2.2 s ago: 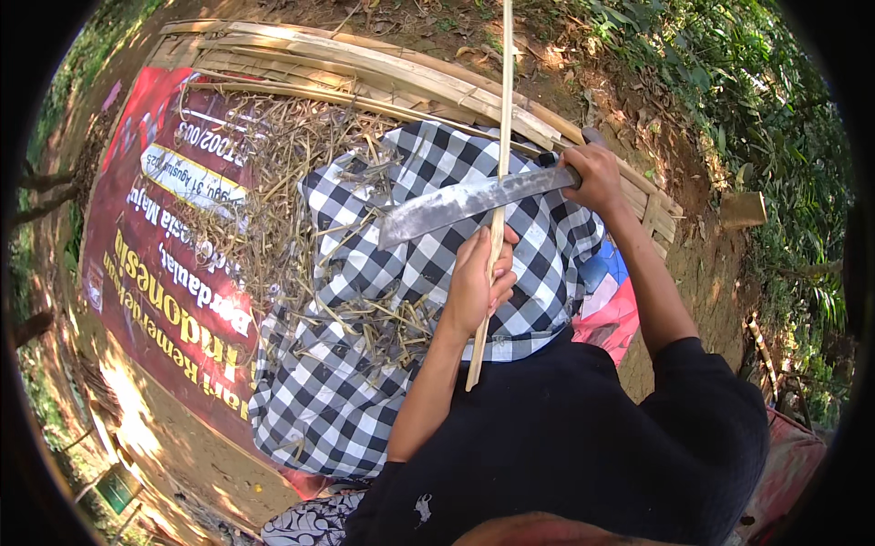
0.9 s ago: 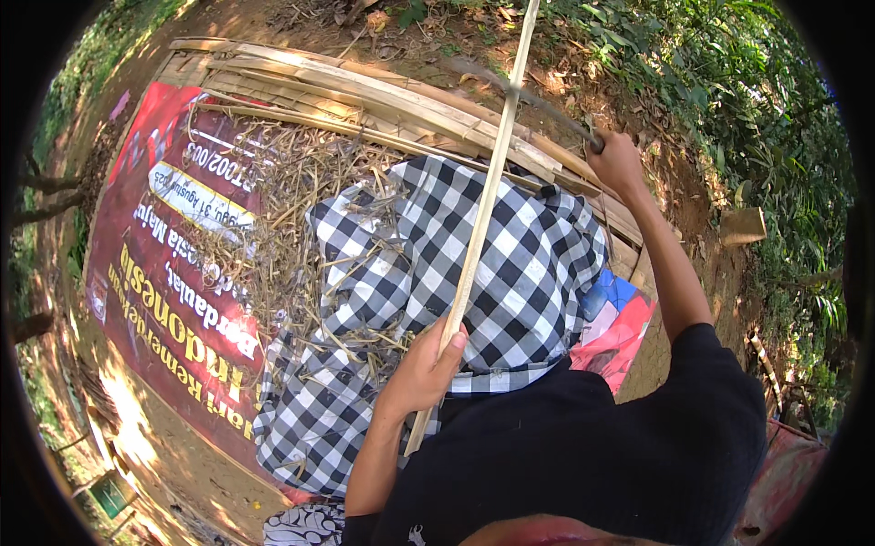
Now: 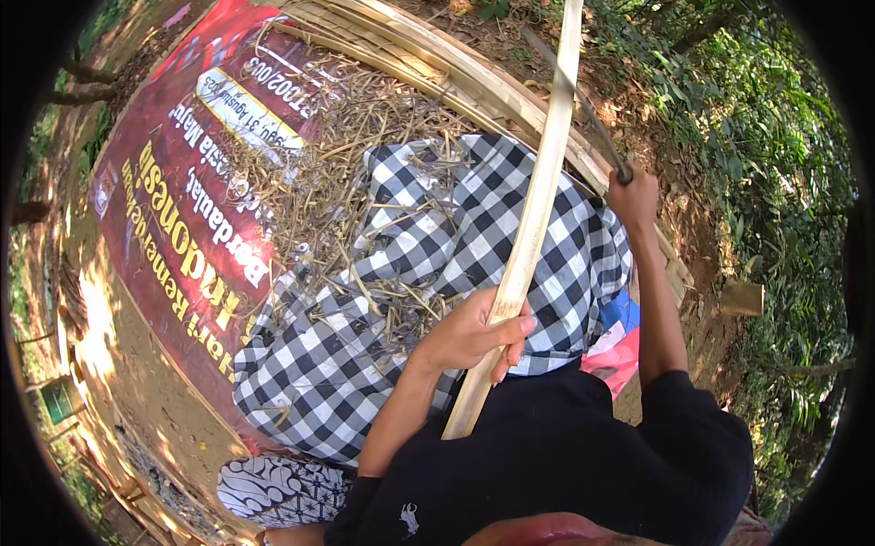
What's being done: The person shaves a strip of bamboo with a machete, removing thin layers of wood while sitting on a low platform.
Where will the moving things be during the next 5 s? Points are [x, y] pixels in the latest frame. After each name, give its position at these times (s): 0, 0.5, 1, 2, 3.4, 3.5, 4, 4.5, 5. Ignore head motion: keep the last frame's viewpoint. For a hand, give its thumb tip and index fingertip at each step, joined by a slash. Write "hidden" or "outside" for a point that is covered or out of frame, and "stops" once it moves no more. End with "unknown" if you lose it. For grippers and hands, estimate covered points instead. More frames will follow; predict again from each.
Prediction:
machete: [585, 106] [491, 240] [495, 238] [506, 278] [606, 141] [610, 156] [603, 172] [655, 172] [620, 185]
bamboo strip: [545, 177] [546, 153] [531, 106] [555, 138] [495, 113] [483, 117] [405, 195] [442, 190] [444, 181]
left hand: [535, 318]/[529, 323] [520, 258]/[533, 263] [488, 245]/[488, 293] [495, 266]/[519, 281] [531, 201]/[540, 187] [537, 198]/[543, 186] [457, 212]/[458, 199] [459, 192]/[434, 178] [531, 166]/[483, 182]
right hand: [614, 171]/[621, 178] [576, 267]/[585, 261] [562, 251]/[568, 236] [565, 255]/[575, 240] [592, 240]/[587, 254] [596, 256]/[591, 265] [599, 269]/[597, 271] [621, 237]/[622, 245] [614, 239]/[620, 262]

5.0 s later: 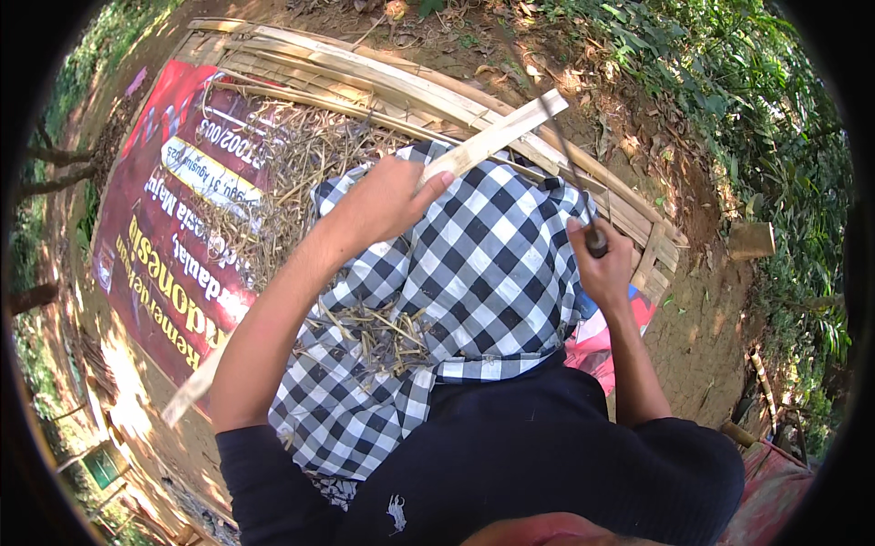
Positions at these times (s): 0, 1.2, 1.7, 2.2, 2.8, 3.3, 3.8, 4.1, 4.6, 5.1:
machete: [570, 164] [502, 212] [495, 218] [481, 202] [475, 205] [530, 176] [498, 205] [534, 172] [593, 136] [470, 256]
bamboo strip: [369, 212] [424, 296] [437, 295] [443, 265] [451, 259] [471, 266] [463, 288] [477, 295] [478, 309] [471, 300]
left hand: [451, 175]/[412, 200] [497, 238]/[471, 258] [487, 264]/[464, 283] [490, 232]/[462, 251] [487, 224]/[464, 240] [503, 233]/[480, 249] [486, 266]/[468, 279] [493, 289]/[475, 302] [493, 312]/[478, 324] [487, 294]/[483, 290]
right hand: [572, 224]/[586, 246] [572, 251]/[584, 249] [573, 260]/[580, 256] [551, 255]/[560, 253] [554, 248]/[563, 242] [595, 224]/[604, 224] [569, 248]/[576, 239] [599, 219]/[605, 213] [629, 210]/[637, 217] [562, 270]/[570, 260]

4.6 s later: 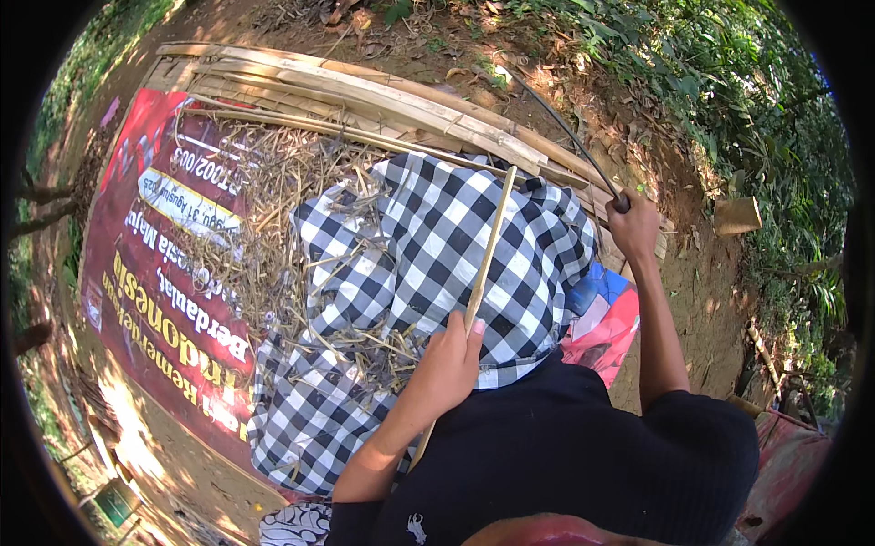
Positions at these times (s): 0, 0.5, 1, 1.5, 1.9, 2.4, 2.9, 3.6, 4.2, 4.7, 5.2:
machete: [567, 131] [453, 267] [504, 187] [475, 257] [483, 271] [638, 144] [453, 275] [627, 145] [464, 250] [561, 162] [485, 251]
bamboo strip: [468, 321] [459, 314] [471, 312] [476, 299] [483, 304] [472, 315] [472, 300] [505, 290] [481, 282] [491, 289] [493, 281]
left hand: [483, 323]/[469, 336] [475, 306]/[470, 301] [491, 297]/[477, 293] [498, 282]/[478, 269] [509, 292]/[494, 279] [494, 325]/[474, 310] [482, 277]/[493, 297] [511, 295]/[514, 317] [477, 264]/[497, 288] [493, 273]/[497, 297] [520, 270]/[511, 283]
right hand: [610, 202]/[619, 208] [549, 271]/[555, 260] [576, 239]/[582, 236] [561, 265]/[565, 255] [557, 270]/[563, 254] [656, 201]/[659, 206] [542, 279]/[550, 266] [638, 201]/[640, 205] [554, 269]/[564, 262] [596, 219]/[604, 219] [571, 275]/[580, 268]

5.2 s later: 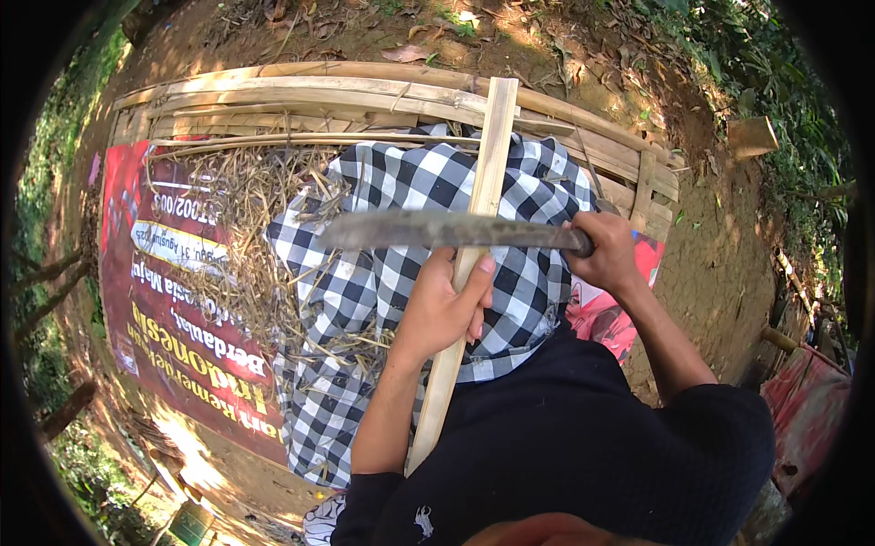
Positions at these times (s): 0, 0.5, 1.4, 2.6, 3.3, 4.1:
machete: [465, 229] [481, 204] [536, 136] [506, 148] [643, 101] [532, 114]
bamboo strip: [466, 273] [486, 263] [482, 279] [459, 274] [502, 277] [461, 429]
left hand: [494, 258]/[490, 269] [509, 244]/[499, 227] [495, 274]/[489, 278] [467, 235]/[479, 268] [507, 238]/[519, 273] [360, 426]/[361, 415]
right hand: [567, 241]/[576, 232] [562, 204]/[568, 186] [597, 165]/[608, 157] [586, 186]/[594, 180] [646, 178]/[651, 190] [537, 219]/[563, 233]

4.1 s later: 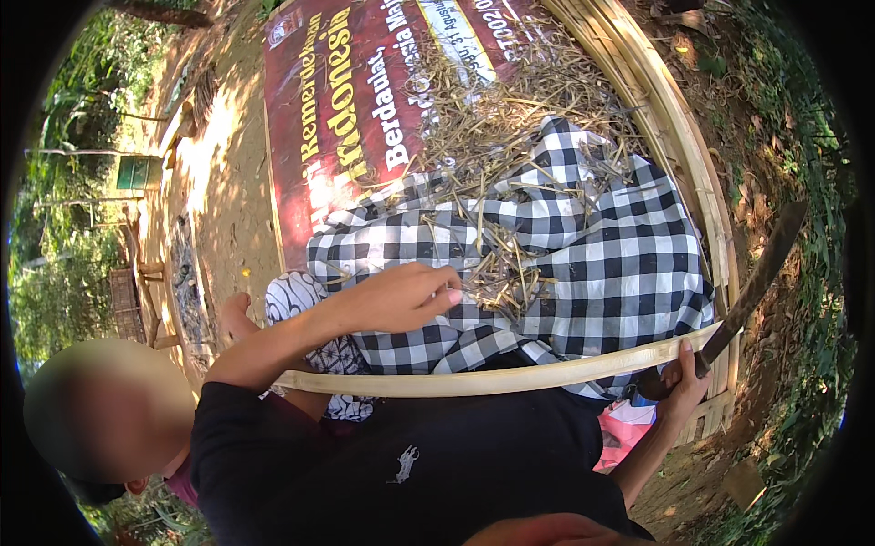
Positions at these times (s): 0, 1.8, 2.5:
machete: [749, 298] [758, 209] [693, 91]
bamboo strip: [472, 384] [574, 329] [591, 265]
left hand: [454, 296]/[451, 290] [234, 361]/[227, 361] [594, 275]/[582, 286]
right hand: [686, 340]/[684, 363] [685, 268]/[686, 287] [661, 228]/[655, 245]

